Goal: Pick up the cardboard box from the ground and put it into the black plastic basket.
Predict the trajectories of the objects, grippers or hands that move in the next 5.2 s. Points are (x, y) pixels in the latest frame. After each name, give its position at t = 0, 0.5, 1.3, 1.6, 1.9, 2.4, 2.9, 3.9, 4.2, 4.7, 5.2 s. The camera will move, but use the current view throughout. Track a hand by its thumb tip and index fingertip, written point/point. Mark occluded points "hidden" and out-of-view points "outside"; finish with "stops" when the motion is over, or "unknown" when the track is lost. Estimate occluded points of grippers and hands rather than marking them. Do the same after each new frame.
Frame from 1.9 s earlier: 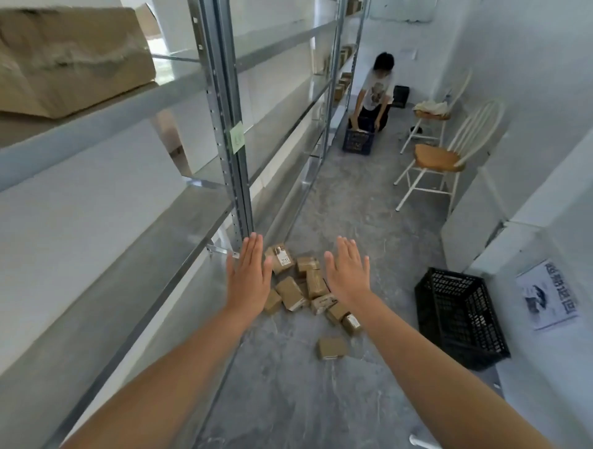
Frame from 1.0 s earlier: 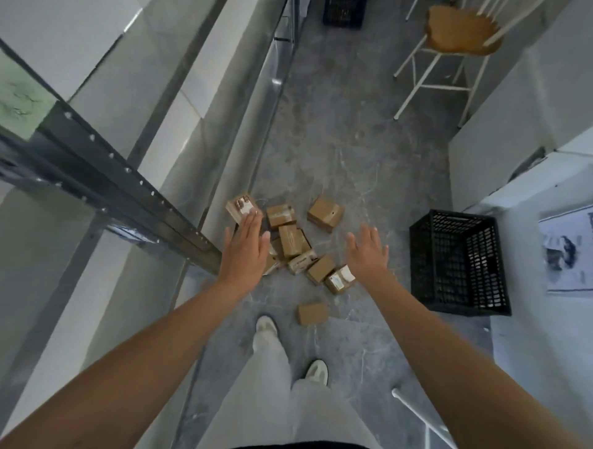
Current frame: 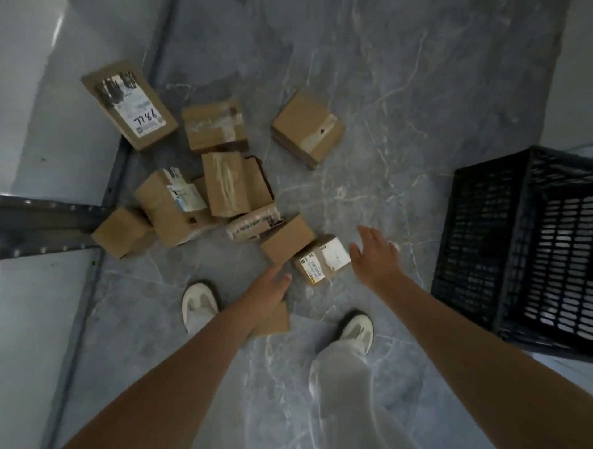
small cardboard box with two white labels: (322, 259) (326, 260) hidden hidden hidden hidden hidden hidden hidden hidden outside
left hand: (290, 274)/(284, 265) (316, 280)/(314, 274) unknown
right hand: (353, 242)/(361, 224) (342, 239)/(339, 252) unknown

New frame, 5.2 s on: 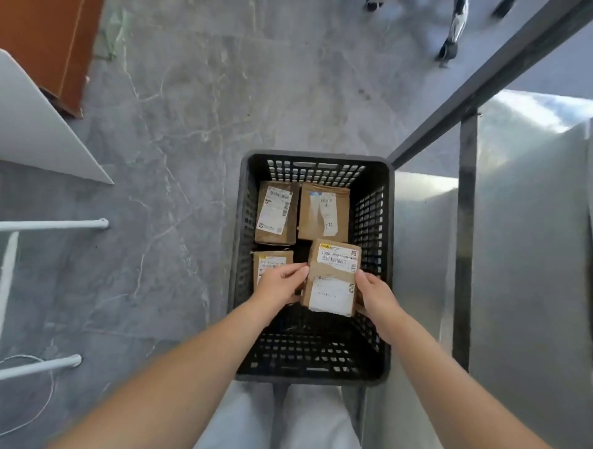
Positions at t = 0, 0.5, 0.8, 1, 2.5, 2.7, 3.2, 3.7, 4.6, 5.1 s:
small cardboard box with two white labels: (332, 278) (317, 278) (312, 264) (313, 269) (315, 257) stops
left hand: (307, 269)/(310, 265) (299, 279)/(301, 271) (310, 284)/(307, 258) (305, 272)/(300, 252) unknown
right hand: (358, 271)/(349, 274) (333, 271)/(334, 268) (324, 262)/(326, 260) (328, 269)/(336, 265) unknown

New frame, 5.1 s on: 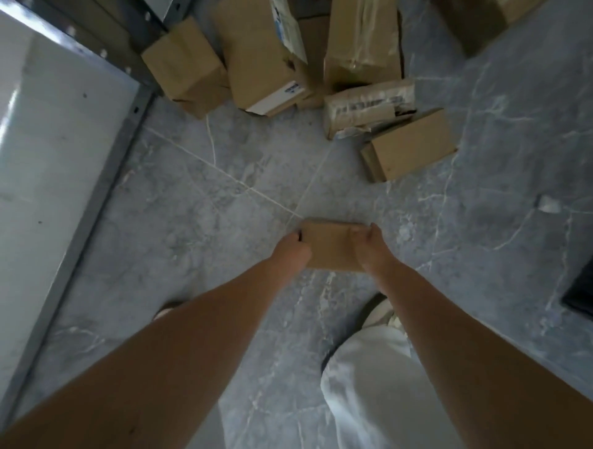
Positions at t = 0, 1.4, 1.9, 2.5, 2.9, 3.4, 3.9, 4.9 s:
small cardboard box with black scribbled label: (334, 245) hidden hidden hidden hidden hidden outside outside

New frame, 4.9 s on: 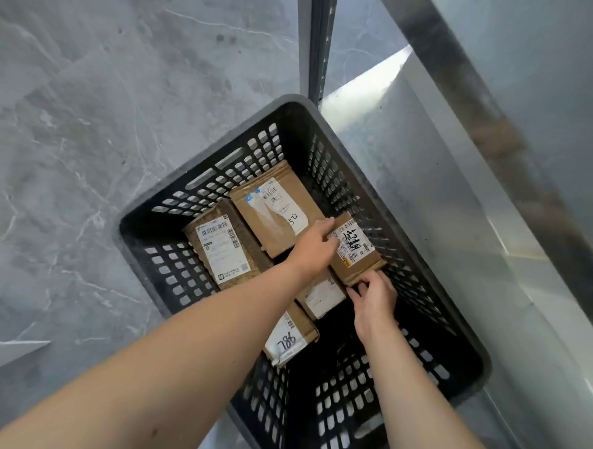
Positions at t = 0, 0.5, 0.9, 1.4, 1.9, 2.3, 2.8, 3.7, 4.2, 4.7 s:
small cardboard box with black scribbled label: (353, 247) (345, 244) (343, 234) stops
left hand: (334, 238)/(333, 219) (335, 262)/(336, 242) (311, 223)/(311, 199) unknown
right hand: (358, 283)/(361, 263) (338, 272)/(340, 272) (334, 245)/(324, 230) unknown

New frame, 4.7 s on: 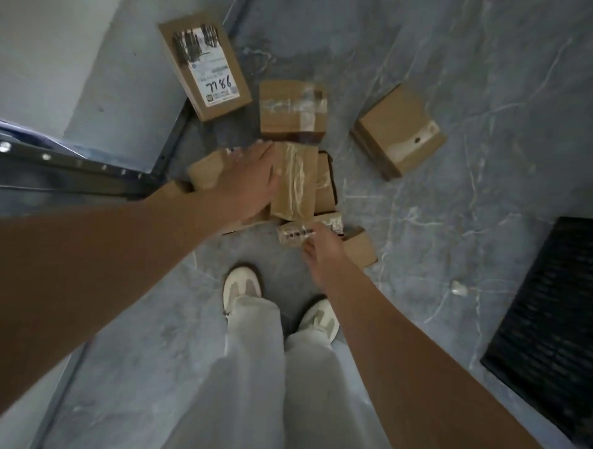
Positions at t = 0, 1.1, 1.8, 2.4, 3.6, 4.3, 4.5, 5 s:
taped cardboard box with large shipping label: (295, 181) hidden hidden hidden hidden outside outside outside

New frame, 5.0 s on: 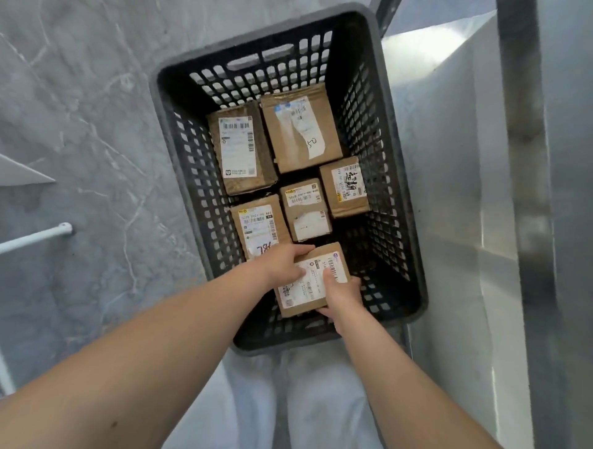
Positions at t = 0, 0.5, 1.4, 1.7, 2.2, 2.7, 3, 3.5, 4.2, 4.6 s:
taped cardboard box with large shipping label: (312, 279) (311, 272) (290, 276) (290, 272) (285, 267) (271, 280) (271, 280) hidden hidden hidden
left hand: (304, 269)/(313, 244) (274, 229)/(280, 242) (274, 243)/(269, 255) (285, 251)/(255, 254) (259, 269)/(261, 259) (261, 239)/(266, 232) (226, 170)/(226, 158) unknown
right hand: (324, 271)/(338, 276) (321, 268)/(336, 265) (303, 276)/(315, 266) (307, 275)/(323, 267) (305, 263)/(308, 251) (270, 240)/(270, 235) (228, 120)/(254, 99) unknown

